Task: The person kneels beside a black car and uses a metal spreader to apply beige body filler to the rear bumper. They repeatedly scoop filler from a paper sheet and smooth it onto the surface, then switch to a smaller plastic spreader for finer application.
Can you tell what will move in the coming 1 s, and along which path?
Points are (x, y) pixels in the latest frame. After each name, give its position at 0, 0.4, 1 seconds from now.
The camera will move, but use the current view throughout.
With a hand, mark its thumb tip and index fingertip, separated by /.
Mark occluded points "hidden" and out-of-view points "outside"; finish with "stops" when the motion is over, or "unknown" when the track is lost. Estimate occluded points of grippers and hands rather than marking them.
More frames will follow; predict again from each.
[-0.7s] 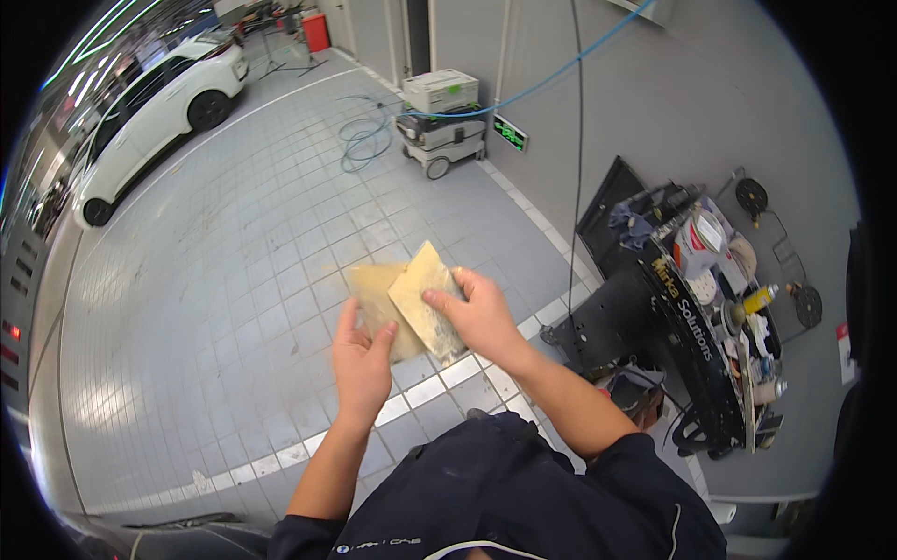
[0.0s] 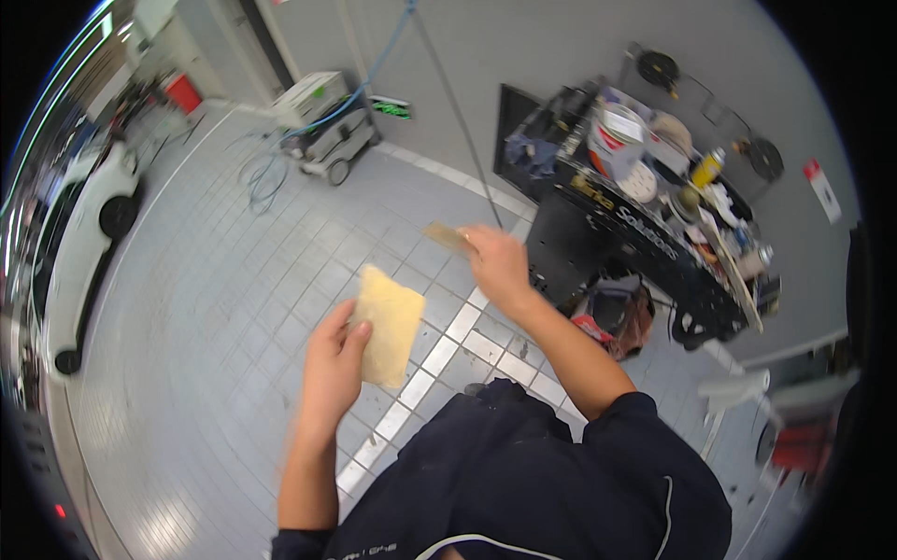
plain yellow plastic spreader: (388, 326) (615, 280) hidden
left hand: (364, 323)/(360, 298) (429, 335)/(427, 329) (317, 335)/(318, 330)
right hand: (454, 265)/(445, 258) (611, 285)/(618, 282) (377, 269)/(352, 244)

